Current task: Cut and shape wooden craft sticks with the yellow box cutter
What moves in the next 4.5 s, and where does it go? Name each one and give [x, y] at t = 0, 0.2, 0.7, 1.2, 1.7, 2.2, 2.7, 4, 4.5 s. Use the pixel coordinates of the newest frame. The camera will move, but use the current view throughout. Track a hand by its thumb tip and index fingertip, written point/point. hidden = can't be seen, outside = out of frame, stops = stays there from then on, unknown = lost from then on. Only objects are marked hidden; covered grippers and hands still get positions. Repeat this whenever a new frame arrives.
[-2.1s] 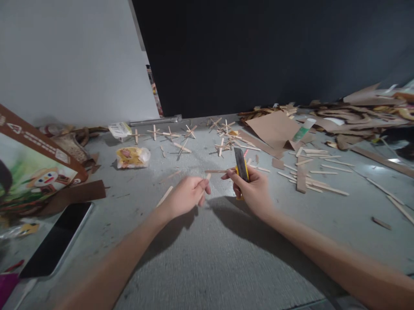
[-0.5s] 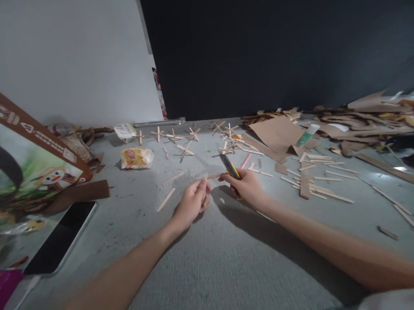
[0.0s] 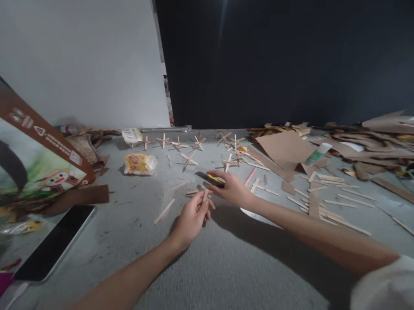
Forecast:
yellow box cutter: [213, 180] [234, 180] [266, 202] [292, 215] [325, 276] stops
pink pencil: [250, 177] [250, 177] [250, 177] [250, 177] [256, 177] [253, 176] [267, 221] [260, 232] [259, 230]
short wooden craft stick: [205, 196] [209, 198] [218, 197] [214, 204] [213, 213] [213, 210] [215, 212] [218, 221] [217, 220]
left hand: [213, 197]/[212, 197] [213, 198]/[210, 193] [219, 198]/[221, 192] [214, 195]/[214, 191] [213, 199]/[214, 201] [214, 218]/[214, 201] [220, 227]/[215, 200] [222, 238]/[218, 207] [221, 237]/[218, 208]
right hand: [208, 186]/[205, 178] [226, 189]/[223, 182] [254, 208]/[246, 211] [258, 196]/[256, 207] [246, 185]/[240, 181] [253, 184]/[247, 182] [246, 210]/[249, 211] [235, 228]/[228, 225] [234, 224]/[232, 226]

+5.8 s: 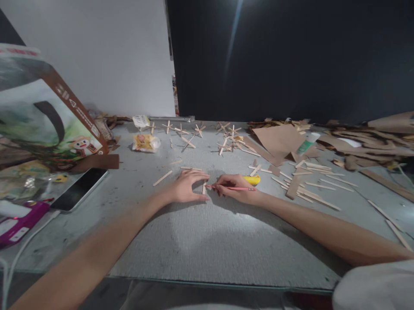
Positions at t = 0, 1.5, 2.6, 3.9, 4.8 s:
left hand: [208, 201]/[211, 180] [199, 181]/[200, 173] [203, 201]/[209, 182] stops

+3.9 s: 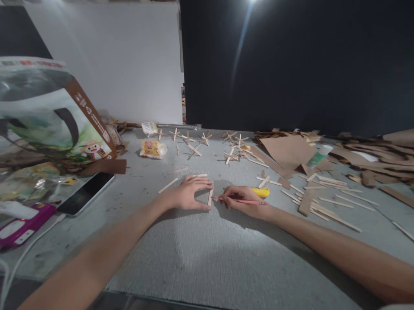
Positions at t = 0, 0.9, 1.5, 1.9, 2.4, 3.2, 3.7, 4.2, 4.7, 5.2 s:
left hand: [211, 210]/[215, 190] [210, 211]/[214, 191] [210, 212]/[214, 191] [210, 212]/[215, 191] [210, 207]/[214, 191] [211, 211]/[215, 191] [211, 211]/[215, 190] [211, 211]/[215, 190] [211, 211]/[215, 190] [208, 186]/[213, 182]

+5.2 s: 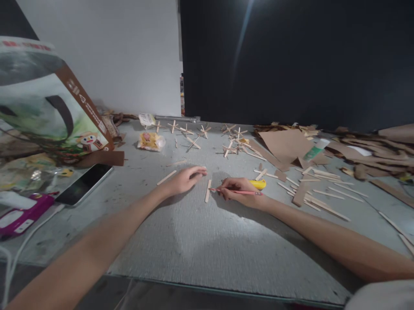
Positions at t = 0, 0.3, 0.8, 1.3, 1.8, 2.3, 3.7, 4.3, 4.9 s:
pink pencil: [237, 191] [238, 192] [238, 193] [237, 192] [238, 192] [238, 193] [243, 195] [241, 197] [240, 200]
left hand: [206, 179]/[210, 174] [210, 203]/[213, 183] [210, 203]/[214, 183] [209, 203]/[213, 181] [209, 202]/[213, 182] [209, 203]/[214, 182] [207, 190]/[204, 191] stops
right hand: [219, 191]/[222, 196] [219, 193]/[222, 197] [219, 192]/[222, 196] [219, 193]/[223, 197] [219, 193]/[224, 198] [219, 195]/[224, 198] [222, 193]/[217, 195] [217, 197]/[221, 198] [218, 201]/[224, 201]

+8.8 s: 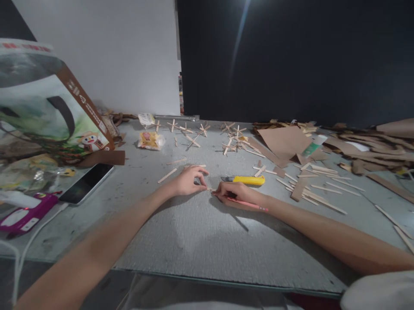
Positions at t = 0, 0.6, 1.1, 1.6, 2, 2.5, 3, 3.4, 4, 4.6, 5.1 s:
yellow box cutter: [246, 180] [246, 180] [246, 180] [246, 180] [246, 180] [246, 180] [246, 180] [246, 180] [238, 182] [239, 175] [254, 176]
pink pencil: [240, 201] [239, 198] [242, 198] [244, 202] [243, 202] [240, 202] [240, 203] [238, 203] [223, 219] stops
short wooden craft stick: [212, 189] [211, 190] [211, 188] [207, 186] [200, 163] [197, 160] [197, 161] [195, 161] [199, 163] [210, 174] [218, 188]
left hand: [206, 188]/[202, 189] [206, 188]/[202, 189] [206, 188]/[202, 188] [198, 184]/[200, 187] [194, 166]/[195, 169] [199, 165]/[196, 168] [198, 165]/[196, 168] [196, 169]/[194, 165] [204, 172]/[201, 166] [208, 174]/[209, 178] [214, 185]/[215, 188]
right hand: [217, 197]/[227, 200] [219, 195]/[224, 197] [220, 190]/[223, 192] [220, 191]/[222, 192] [220, 191]/[221, 193] [219, 191]/[220, 193] [219, 191]/[220, 194] [218, 194]/[212, 196] [233, 188]/[227, 181] [244, 179]/[244, 178] [254, 168]/[255, 178]

